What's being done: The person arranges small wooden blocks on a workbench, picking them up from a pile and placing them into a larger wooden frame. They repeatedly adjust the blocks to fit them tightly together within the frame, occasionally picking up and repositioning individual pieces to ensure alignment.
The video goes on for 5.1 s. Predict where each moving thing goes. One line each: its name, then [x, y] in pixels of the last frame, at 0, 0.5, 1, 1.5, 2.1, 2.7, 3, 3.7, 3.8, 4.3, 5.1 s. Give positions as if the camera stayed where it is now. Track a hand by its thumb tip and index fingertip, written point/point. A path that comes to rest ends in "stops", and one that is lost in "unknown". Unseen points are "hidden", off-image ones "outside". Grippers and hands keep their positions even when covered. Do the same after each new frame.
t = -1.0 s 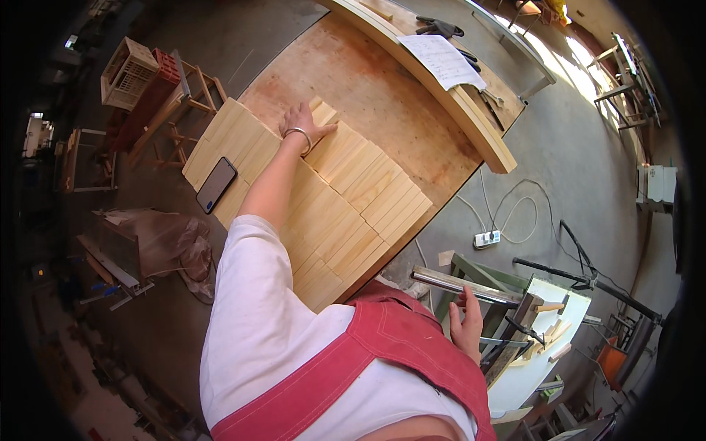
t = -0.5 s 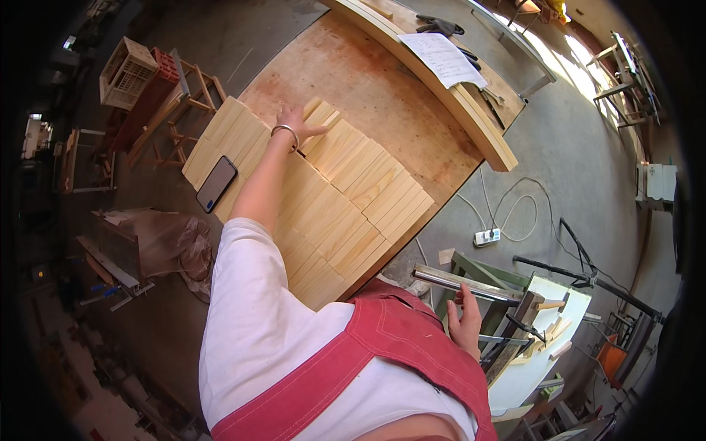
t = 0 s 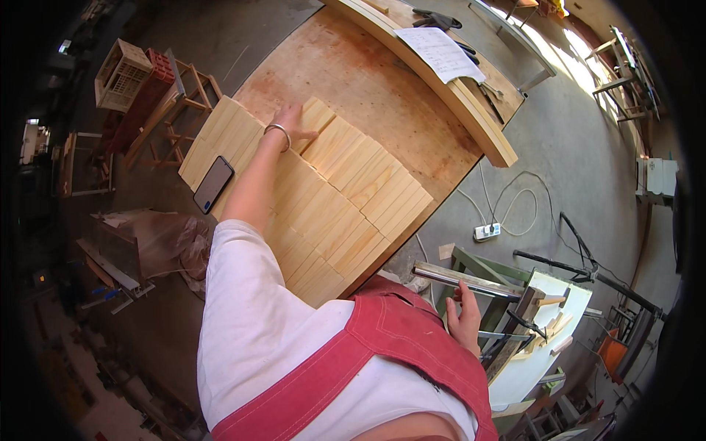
bunch of small wooden blocks: [535, 343] [535, 343] [535, 343] [535, 343] [539, 349] [556, 365] [505, 337] [463, 276] [463, 272] [455, 259] [332, 124]
small pale wooden block: hidden hidden hidden hidden hidden hidden hidden [298, 87] [300, 94] [303, 111] [295, 116]
left hand: [313, 135]/[301, 107] [313, 130]/[301, 114] [297, 106]/[284, 84] [330, 152]/[323, 122] [365, 214]/[368, 181] [466, 269]/[481, 242] [494, 325]/[494, 310] [294, 98]/[290, 95] [296, 102]/[291, 101] [293, 120]/[295, 120] [331, 144]/[317, 116]
right hand: [449, 302]/[461, 282] [446, 303]/[458, 284] [465, 319]/[475, 309] [523, 350]/[515, 364] [532, 335]/[531, 353] [550, 370]/[555, 347] [495, 332]/[495, 312] [467, 268]/[459, 262] [468, 268]/[460, 261] [469, 259]/[456, 248] [433, 233]/[445, 208]

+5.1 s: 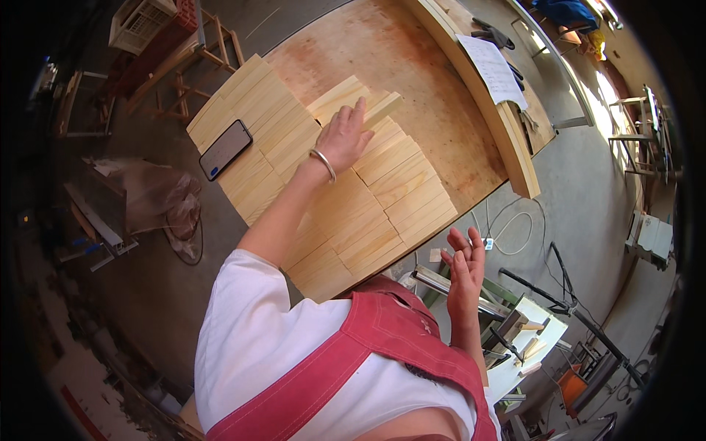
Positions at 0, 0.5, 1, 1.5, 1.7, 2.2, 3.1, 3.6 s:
bunch of small wooden blocks: [375, 114] [372, 127] [373, 131] [354, 121] [354, 121] [361, 124] [354, 118] [354, 118]
small pale wooden block: [332, 94] [332, 94] [332, 94] [337, 92] [342, 91] [341, 90] [318, 82] [349, 97]
left hand: [369, 134]/[360, 100] [356, 136]/[362, 124] [390, 121]/[398, 116] [334, 89]/[327, 91] [337, 95]/[326, 101] [331, 97]/[324, 100] [311, 67]/[303, 53] [325, 129]/[320, 103]
right hand: [458, 252]/[470, 228] [469, 260]/[471, 245] [463, 261]/[464, 248] [441, 129]/[439, 120] [393, 88]/[396, 85] [368, 83]/[371, 82] [503, 314]/[512, 305] [512, 361]/[518, 374]

